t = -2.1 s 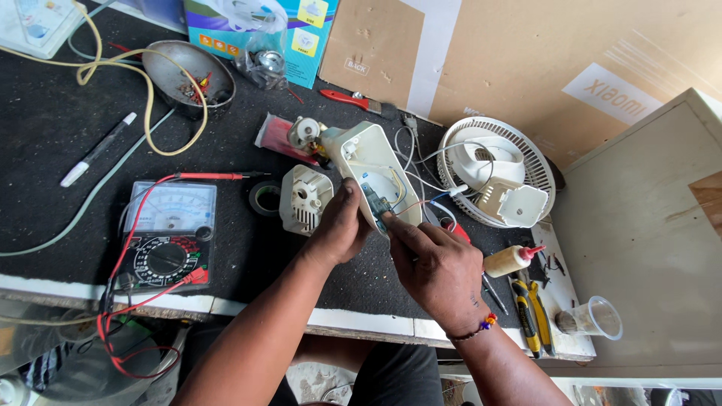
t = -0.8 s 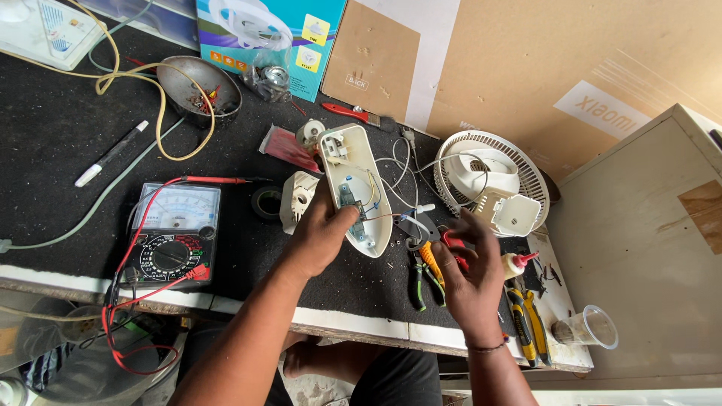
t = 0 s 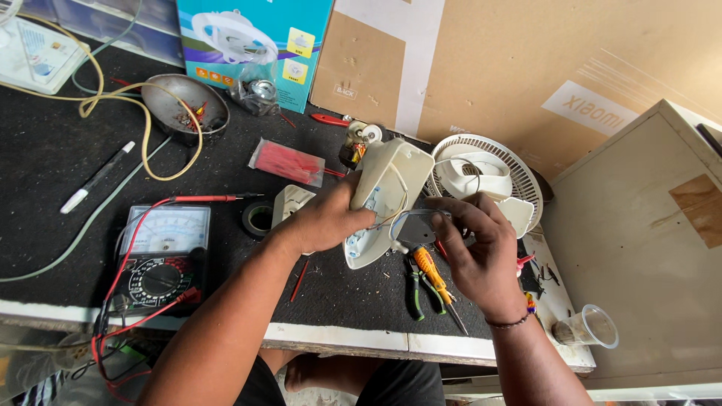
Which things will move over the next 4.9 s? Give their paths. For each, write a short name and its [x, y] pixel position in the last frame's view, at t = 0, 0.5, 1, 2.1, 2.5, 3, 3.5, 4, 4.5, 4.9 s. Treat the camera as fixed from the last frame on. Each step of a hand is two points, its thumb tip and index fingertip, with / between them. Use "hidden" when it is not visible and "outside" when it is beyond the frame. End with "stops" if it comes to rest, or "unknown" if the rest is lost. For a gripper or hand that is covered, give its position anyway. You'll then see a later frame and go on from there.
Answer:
grey power cord: [426, 212] [416, 196] [393, 200] [427, 202] [437, 193] [433, 167] [419, 157] [413, 166] [418, 162] [410, 152]
left hand: [376, 219]/[375, 184] [369, 226]/[380, 181] [368, 224]/[378, 177] [380, 220]/[366, 157] [380, 226]/[364, 152] [381, 232]/[368, 156] [379, 221]/[360, 146] [380, 224]/[361, 147] [379, 219]/[355, 143] [381, 221]/[355, 146]
right hand: [437, 217]/[431, 200] [418, 208]/[428, 201] [385, 217]/[399, 194] [424, 247]/[430, 197] [442, 225]/[431, 216] [462, 164]/[455, 170] [420, 192]/[424, 152] [387, 189]/[392, 152] [397, 167]/[400, 158] [398, 169]/[418, 107]

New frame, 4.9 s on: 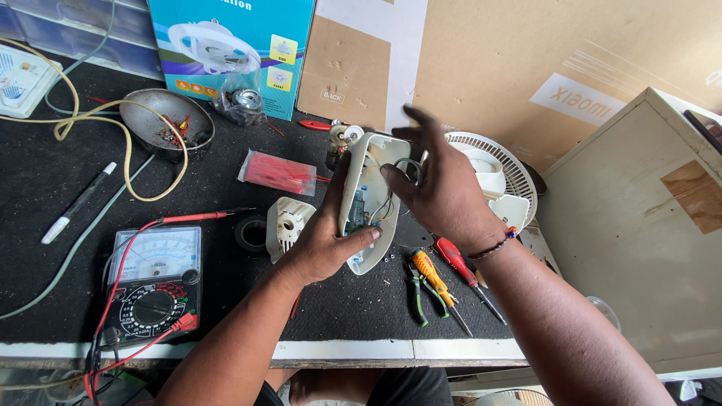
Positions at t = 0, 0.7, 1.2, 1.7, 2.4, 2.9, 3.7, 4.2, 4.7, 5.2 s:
white plastic fan base housing: [371, 203] [378, 213] [382, 199] [396, 188] [387, 200] [389, 196] [379, 171] [381, 167] [379, 165] [384, 161]
black plastic base plate with round knob: [413, 235] [413, 235] [413, 235] [413, 235] [413, 235] [413, 235] [413, 235] [413, 235] [400, 232] [432, 224]
grey power cord: [406, 162] [407, 173] [416, 160] [435, 152] [436, 150] [432, 140] [407, 110] [403, 103] [395, 98] [395, 94]
left hand: [378, 230]/[346, 153] [386, 239]/[343, 152] [398, 186]/[366, 123] [416, 163]/[395, 126] [432, 150]/[445, 108] [418, 142]/[436, 112] [388, 114]/[395, 100] [389, 111]/[401, 100] [384, 105]/[393, 96] [382, 104]/[396, 92]
right hand: [392, 176]/[409, 111] [391, 173]/[388, 140] [405, 165]/[405, 134] [421, 153]/[423, 126] [411, 164]/[429, 132] [407, 183]/[427, 126] [507, 186]/[518, 181] [474, 222]/[476, 208] [382, 243]/[399, 216] [424, 245]/[436, 210]

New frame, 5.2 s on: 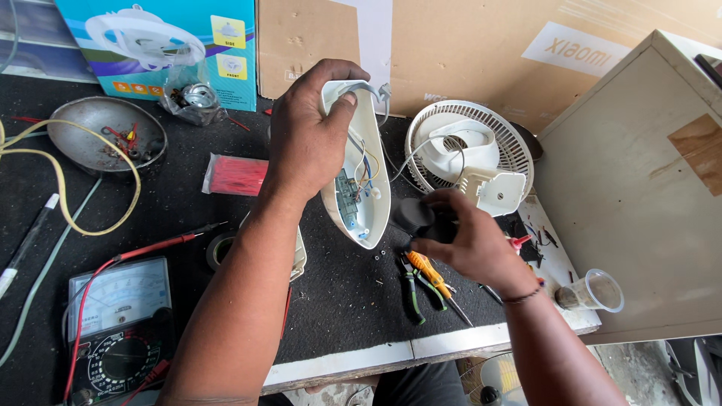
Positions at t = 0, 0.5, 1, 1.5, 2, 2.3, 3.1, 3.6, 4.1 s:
white plastic fan base housing: [358, 167] [372, 172] [381, 176] [389, 170] [375, 166] [376, 165] [359, 160] [364, 164] [364, 165]
black plastic base plate with round knob: [422, 219] [512, 187] [511, 169] [520, 153] [505, 150] [497, 139] [410, 189] stops
grey power cord: [361, 86] [378, 93] [399, 98] [389, 98] [375, 95] [379, 93] [361, 89] [366, 93] [366, 93]
left hand: [347, 99]/[361, 83] [363, 105]/[375, 89] [389, 89]/[385, 97] [365, 86]/[387, 98] [343, 82]/[374, 98] [361, 93]/[378, 96] [336, 80]/[363, 87] [341, 85]/[366, 91] [341, 86]/[367, 93]
right hand: [414, 248]/[424, 204] [510, 230]/[522, 184] [515, 223]/[531, 171] [458, 239]/[480, 166] [457, 253]/[477, 179] [464, 240]/[484, 172] [391, 224]/[415, 186] [398, 230]/[418, 191] [396, 228]/[417, 187]

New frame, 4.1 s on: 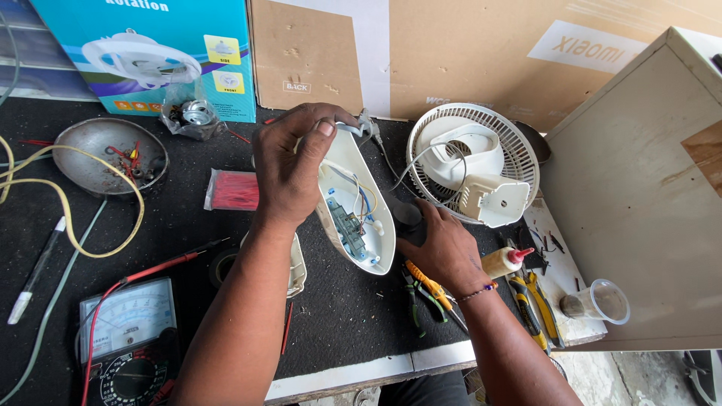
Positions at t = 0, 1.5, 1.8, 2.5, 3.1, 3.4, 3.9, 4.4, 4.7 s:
left hand: [327, 125]/[355, 127] [341, 128]/[363, 128] [342, 140]/[356, 127] [332, 158]/[355, 131] [326, 151]/[353, 129] stops
right hand: [395, 243]/[417, 199] [355, 235]/[353, 189] [363, 221]/[351, 186] [372, 213]/[353, 184] [398, 223]/[395, 205] [392, 225]/[385, 213] [396, 221]/[391, 205] [383, 225]/[370, 202] [382, 225]/[365, 206]

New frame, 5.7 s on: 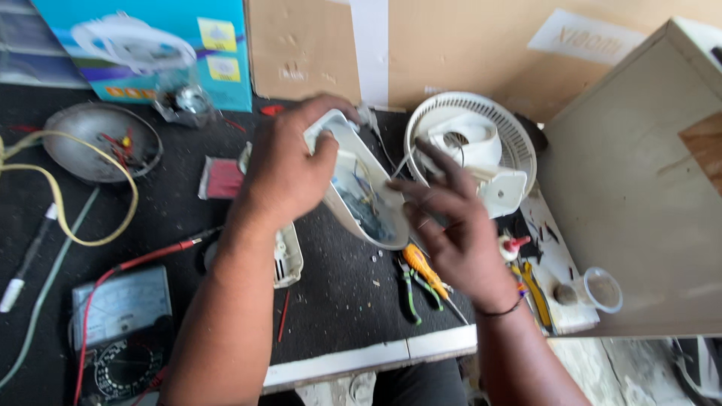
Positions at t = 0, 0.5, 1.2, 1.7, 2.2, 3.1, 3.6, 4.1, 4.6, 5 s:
white plastic fan base housing: [358, 184] [361, 190] [362, 189] [372, 185] [354, 184] [363, 187] [353, 190] [353, 191] [345, 192] [352, 207]
black plastic base plate with round knob: hidden [424, 226] [455, 205] [445, 181] [408, 189] [391, 198] [385, 201] [388, 199] [377, 194] [381, 201]
grey power cord: [350, 122] [357, 129] [364, 122] [377, 118] [374, 111] [386, 111] [381, 110] [379, 108] [371, 106] [377, 113]
left hand: [324, 136]/[355, 121] [326, 145]/[368, 123] [333, 147]/[364, 127] [365, 125]/[368, 124] [326, 116]/[369, 127] [320, 129]/[372, 137] [314, 127]/[373, 138] [309, 130]/[373, 134] [314, 130]/[374, 132] [380, 153]/[379, 138]
right hand: [412, 209]/[392, 184] [408, 245]/[425, 218] [450, 232]/[465, 201] [449, 235]/[479, 186] [410, 242]/[441, 196] [389, 250]/[426, 207] [382, 250]/[419, 212] [379, 249]/[416, 209] [368, 242]/[404, 205] [367, 248]/[404, 213]

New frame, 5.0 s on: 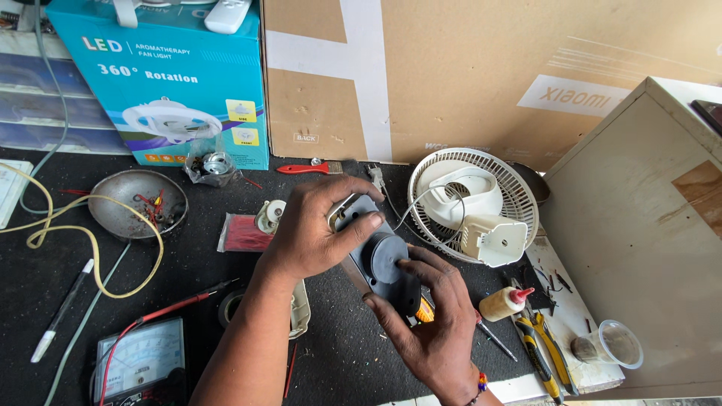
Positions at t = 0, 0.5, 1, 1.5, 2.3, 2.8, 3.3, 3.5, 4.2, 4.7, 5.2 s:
white plastic fan base housing: [354, 262] [357, 266] [352, 269] [345, 274] [345, 276] [346, 275] [345, 278] [345, 276] [343, 266] [339, 257] [340, 257]
black plastic base plate with round knob: [381, 256] [384, 265] [382, 264] [375, 268] [378, 269] [379, 269] [379, 270] [379, 269] [375, 250] stops
grey power cord: [376, 180] [382, 193] [380, 176] [371, 167] [371, 168] [371, 174] [366, 185] stops
left hand: [379, 214]/[378, 201] [374, 219]/[379, 180] [371, 230]/[371, 160] [368, 234]/[364, 143] [370, 234]/[366, 144] [366, 230]/[365, 142] [369, 232]/[368, 141] [366, 227]/[365, 141] [360, 207]/[366, 165] [321, 176]/[368, 174] [327, 179]/[360, 180]
right hand: [369, 300]/[402, 266] [387, 210]/[380, 169] [378, 192]/[374, 171] [369, 180]/[364, 152] [366, 185]/[359, 165] [371, 187]/[363, 172] [365, 199]/[361, 188] [363, 205]/[361, 192] [366, 284]/[389, 223] [366, 277]/[389, 218] [365, 275]/[389, 218]

